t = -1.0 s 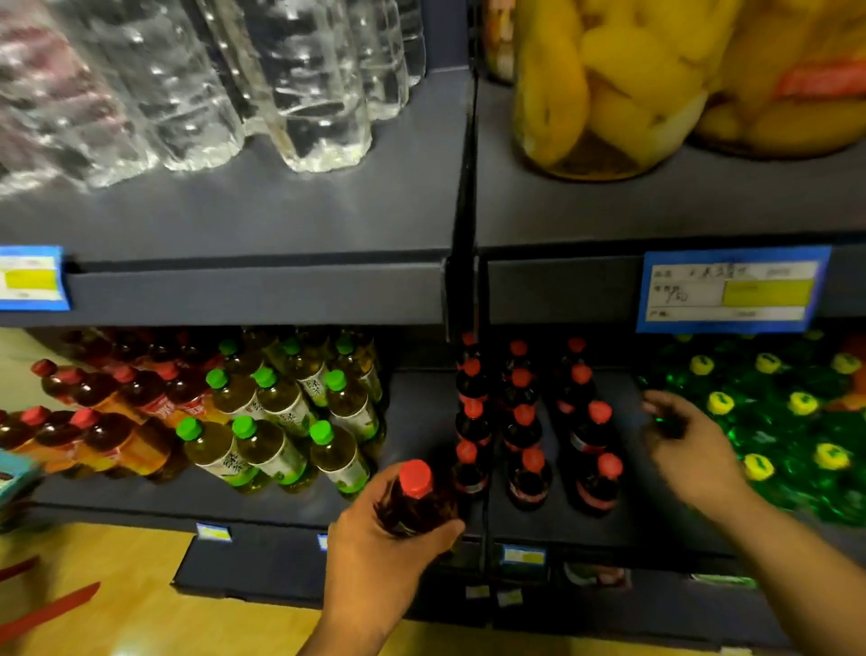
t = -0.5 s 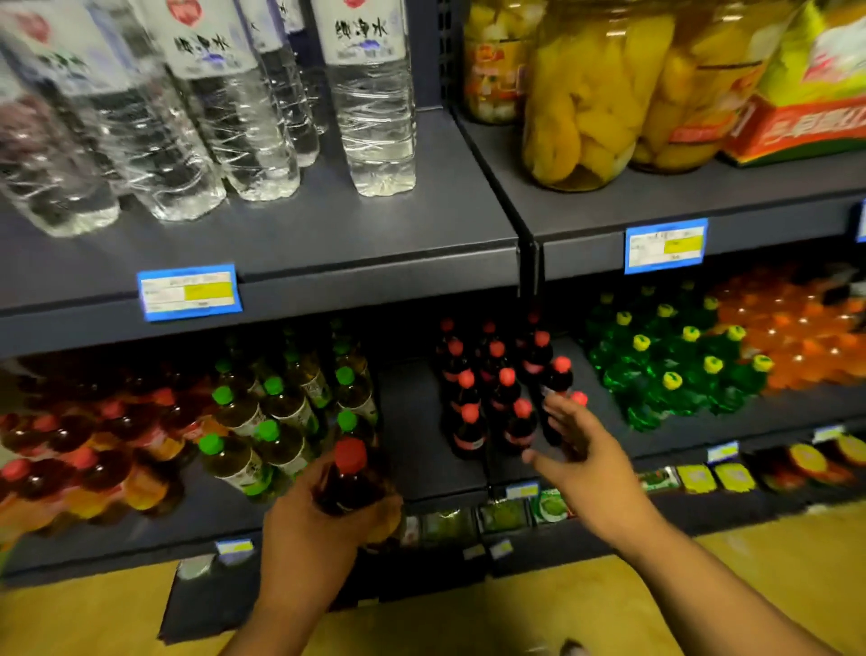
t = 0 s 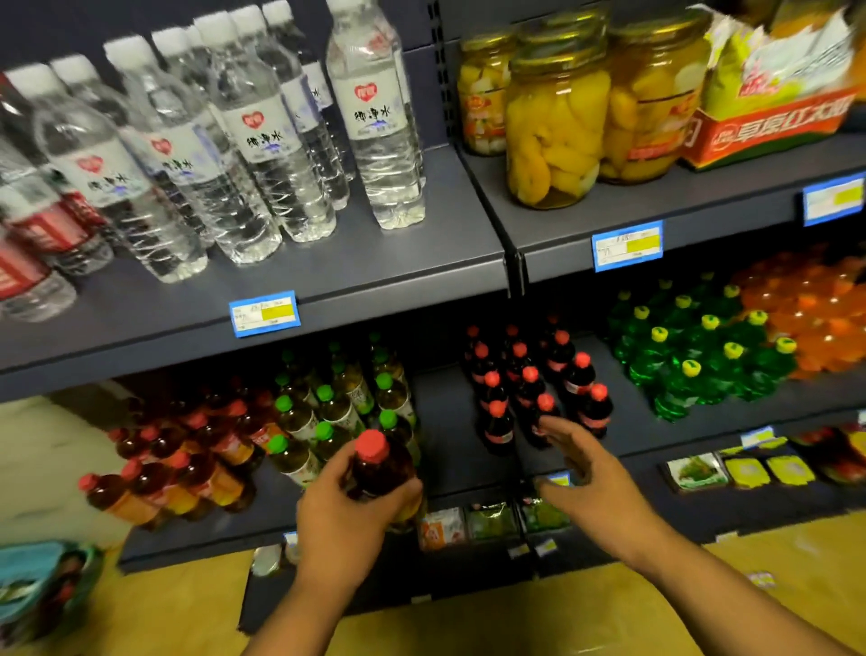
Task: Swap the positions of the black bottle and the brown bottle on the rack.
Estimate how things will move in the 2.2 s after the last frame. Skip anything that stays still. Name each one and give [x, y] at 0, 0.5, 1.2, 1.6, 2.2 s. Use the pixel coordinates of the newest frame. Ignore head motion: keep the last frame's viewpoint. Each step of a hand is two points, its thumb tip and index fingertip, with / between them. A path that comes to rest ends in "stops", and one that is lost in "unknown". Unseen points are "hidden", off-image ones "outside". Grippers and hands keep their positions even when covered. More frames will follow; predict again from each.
brown tea bottle with red cap: [382, 476] [406, 501] [256, 547] [232, 534] [236, 494]
left hand: [423, 487]/[385, 443] [441, 529]/[413, 467] [161, 609]/[151, 513] [101, 625]/[95, 542] [89, 602]/[93, 545]
right hand: [534, 488]/[536, 427] [417, 576]/[434, 471] [221, 586]/[257, 525] [199, 567]/[232, 518] [217, 514]/[238, 482]

